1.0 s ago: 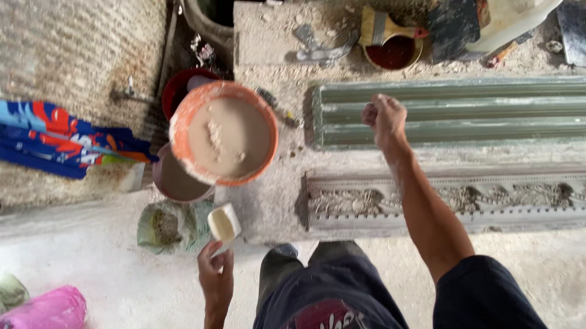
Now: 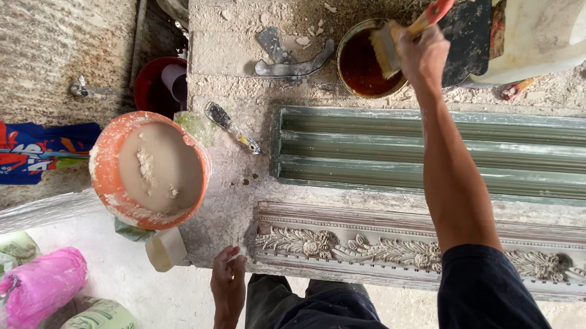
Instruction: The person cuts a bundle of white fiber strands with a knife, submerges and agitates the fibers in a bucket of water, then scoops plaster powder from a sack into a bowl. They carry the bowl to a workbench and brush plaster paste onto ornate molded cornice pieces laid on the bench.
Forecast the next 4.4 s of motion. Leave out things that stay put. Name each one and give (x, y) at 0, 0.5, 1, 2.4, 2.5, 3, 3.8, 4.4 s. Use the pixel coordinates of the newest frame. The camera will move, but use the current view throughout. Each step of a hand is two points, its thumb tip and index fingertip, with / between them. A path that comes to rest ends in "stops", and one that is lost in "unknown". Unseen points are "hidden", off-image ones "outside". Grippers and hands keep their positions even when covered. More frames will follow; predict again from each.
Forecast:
wide paintbrush with red-tipped handle: (406, 38) (455, 9) (509, 15) (553, 212) (583, 250) outside outside hidden
left hand: (241, 260)/(231, 249) (241, 264)/(234, 253) (244, 259)/(239, 250) (243, 253)/(243, 242) (240, 252)/(241, 242) (248, 251)/(249, 240) (478, 287)/(474, 271) outside
right hand: (404, 30)/(407, 35) (451, 6)/(455, 8) (473, 6)/outside (572, 230)/(556, 205) outside/(578, 238) outside outside outside

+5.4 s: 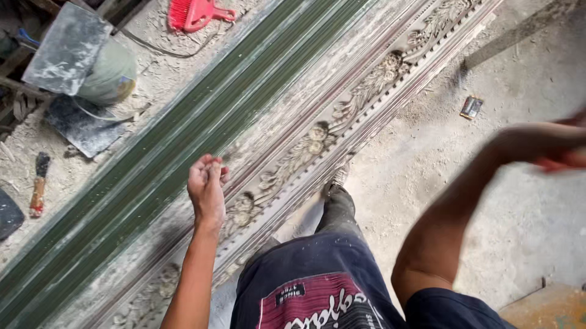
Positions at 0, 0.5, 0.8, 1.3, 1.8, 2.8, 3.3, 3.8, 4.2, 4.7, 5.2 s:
wide paintbrush with red-tipped handle: (570, 154) outside outside outside (451, 19) (428, 4) outside (371, 35) (253, 144) (355, 54) outside
left hand: (216, 164)/(213, 158) (292, 105)/(286, 100) (287, 107)/(283, 102) (324, 83)/(320, 82) (344, 70)/(339, 69) (332, 94)/(325, 94) (320, 116)/(312, 115) (308, 131)/(301, 131) (272, 170)/(266, 169) (295, 153)/(289, 152) (319, 131)/(313, 131)
right hand: (563, 97)/(567, 91) outside outside outside (468, 7)/(461, 11) outside outside (368, 36)/(369, 26) (250, 148)/(242, 141) (358, 53)/(359, 48) outside

